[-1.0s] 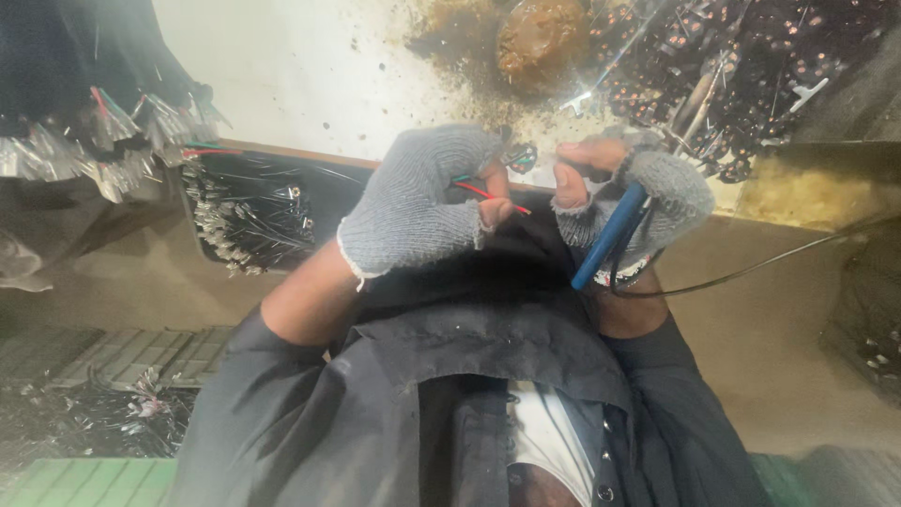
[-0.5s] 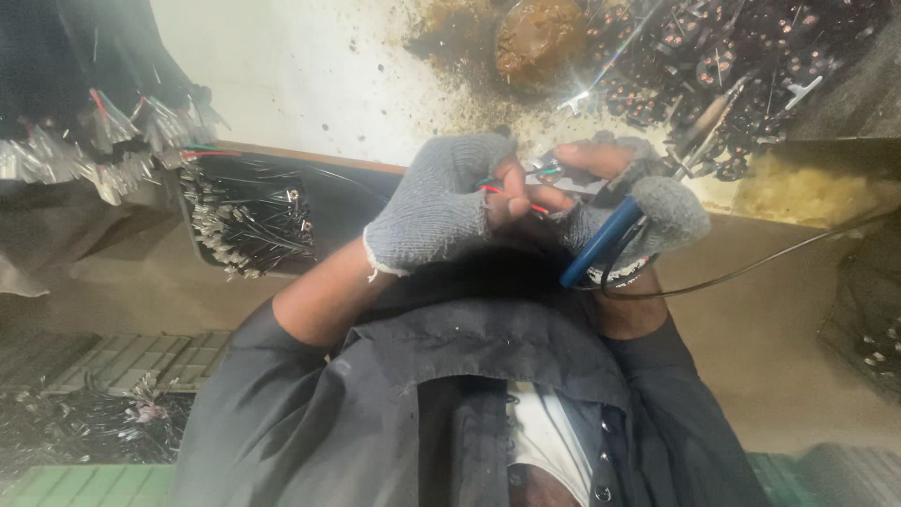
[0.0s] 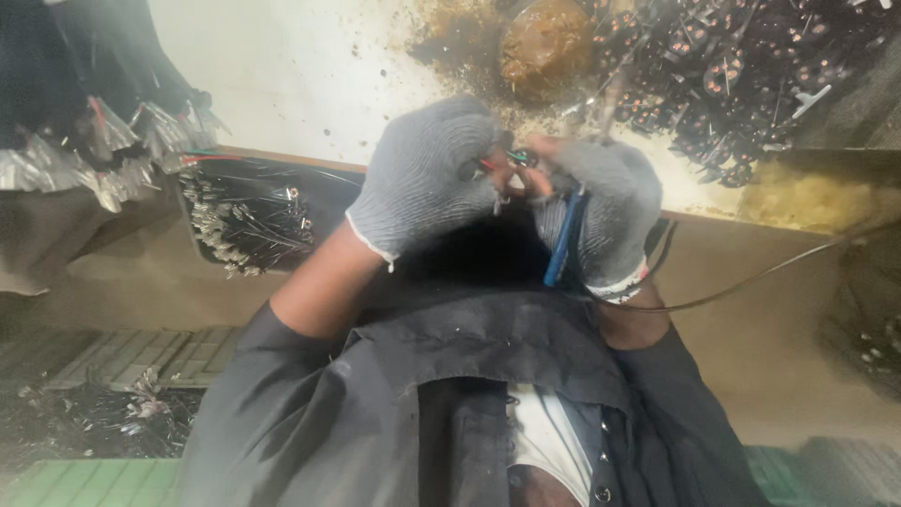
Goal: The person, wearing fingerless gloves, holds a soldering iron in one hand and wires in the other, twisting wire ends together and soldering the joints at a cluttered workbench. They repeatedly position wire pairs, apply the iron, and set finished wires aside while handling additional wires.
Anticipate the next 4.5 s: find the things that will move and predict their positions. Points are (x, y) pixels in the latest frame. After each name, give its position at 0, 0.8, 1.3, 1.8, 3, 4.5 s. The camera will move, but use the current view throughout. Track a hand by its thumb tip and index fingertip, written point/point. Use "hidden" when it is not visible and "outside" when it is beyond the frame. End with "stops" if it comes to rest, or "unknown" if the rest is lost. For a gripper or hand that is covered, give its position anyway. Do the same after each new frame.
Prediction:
blue-handled soldering iron: (580, 194) (586, 194) (591, 203) (579, 253) (577, 254) (598, 225)
black cable with red and green wires and small connector: (501, 163) (515, 158) stops
left hand: (513, 167)/(490, 166) (518, 158)/(498, 155) (512, 160)/(500, 151) (509, 164)/(502, 157) stops
right hand: (525, 164)/(540, 139) (519, 174)/(538, 148) (523, 201)/(550, 156) (544, 237)/(554, 223) (548, 241)/(558, 220) (558, 209)/(580, 193)

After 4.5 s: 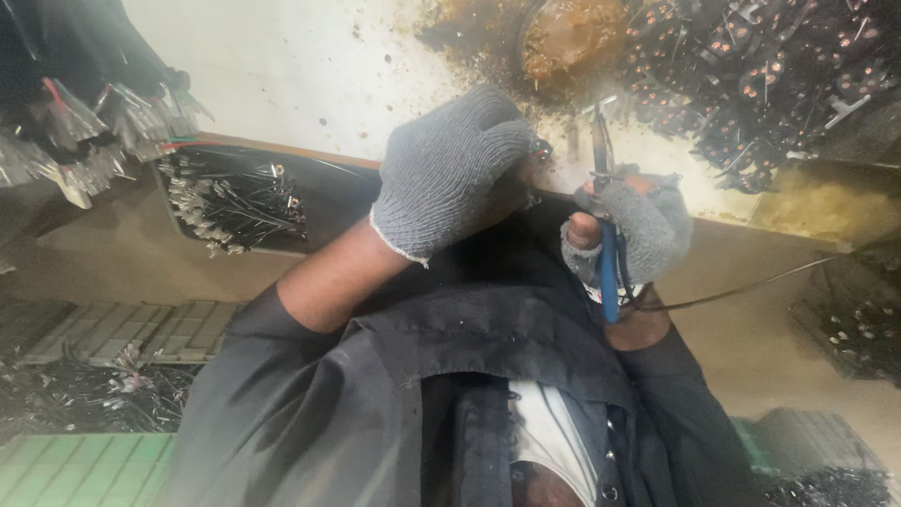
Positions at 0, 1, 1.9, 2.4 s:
blue-handled soldering iron: (608, 223) (627, 210) (653, 182) (657, 189)
black cable with red and green wires and small connector: (532, 155) (535, 156) (493, 178) hidden
left hand: (520, 172)/(519, 152) (528, 157)/(517, 154) (419, 191)/(395, 178) (482, 229)/(490, 199)
right hand: (568, 204)/(591, 187) (577, 182)/(576, 202) (570, 155)/(585, 141) (575, 177)/(597, 158)

